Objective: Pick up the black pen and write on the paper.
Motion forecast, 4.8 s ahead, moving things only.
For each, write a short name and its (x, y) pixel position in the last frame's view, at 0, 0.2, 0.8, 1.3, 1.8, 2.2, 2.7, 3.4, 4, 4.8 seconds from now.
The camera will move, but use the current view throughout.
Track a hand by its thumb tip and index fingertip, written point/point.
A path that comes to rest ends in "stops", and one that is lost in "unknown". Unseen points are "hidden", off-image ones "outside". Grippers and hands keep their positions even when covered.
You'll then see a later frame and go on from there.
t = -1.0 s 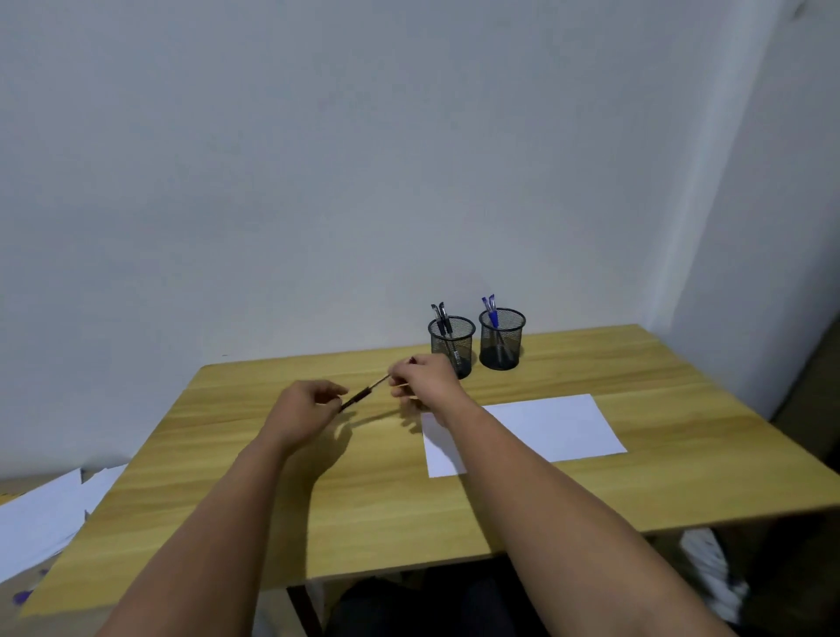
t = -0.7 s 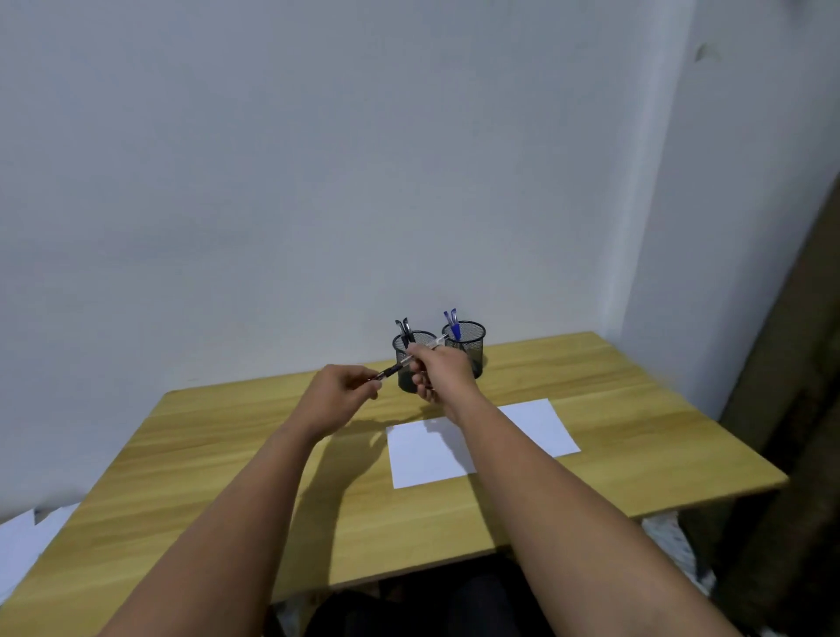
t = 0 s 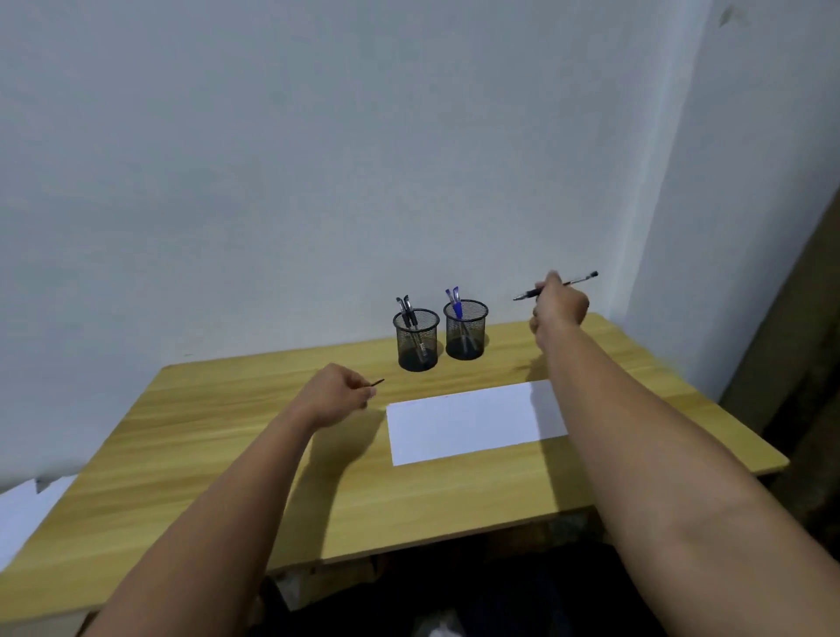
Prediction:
black pen: (556, 286) (546, 305) (523, 344) (517, 362) (508, 371) (501, 376) (504, 375) stops
black pen cap: (371, 385) (331, 399) (335, 410) stops
left hand: (374, 391)/(372, 404) (330, 406)/(333, 407) (408, 419)/(403, 392) (409, 426)/(405, 394) stops
right hand: (550, 281)/(533, 292) (522, 293)/(530, 311) (494, 336)/(493, 352) (494, 360)/(495, 369) (475, 371)/(490, 385) (468, 380)/(485, 397) (475, 379)/(487, 396) (477, 378)/(490, 397) (482, 376)/(495, 395) (488, 375)/(501, 390)

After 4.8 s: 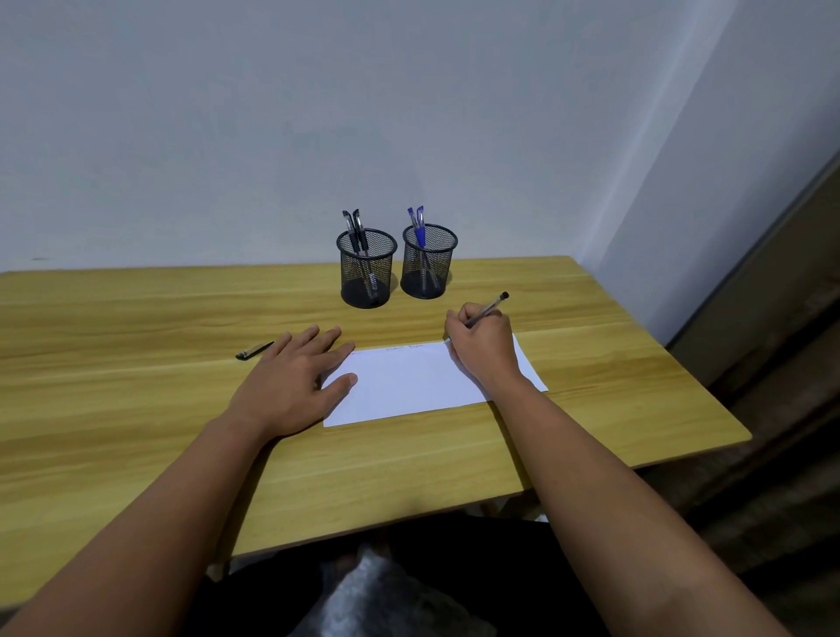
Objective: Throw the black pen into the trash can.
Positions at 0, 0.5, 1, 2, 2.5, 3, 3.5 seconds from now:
black pen: (476, 318) (492, 311) (470, 275) (365, 307) (396, 306) (655, 305) (747, 545)
black pen cap: (255, 349) (255, 349) (269, 338) (303, 311) (358, 291) (649, 273) (753, 516)
left hand: (349, 376)/(353, 341) (350, 377)/(353, 342) (267, 339)/(258, 323) (293, 312)/(307, 312) (342, 283)/(353, 283) (558, 309)/(545, 288) (710, 420)/(680, 396)
right hand: (451, 318)/(466, 339) (459, 308)/(464, 323) (443, 252)/(437, 276) (373, 310)/(369, 307) (393, 308)/(390, 305) (650, 318)/(645, 321) (740, 534)/(738, 550)

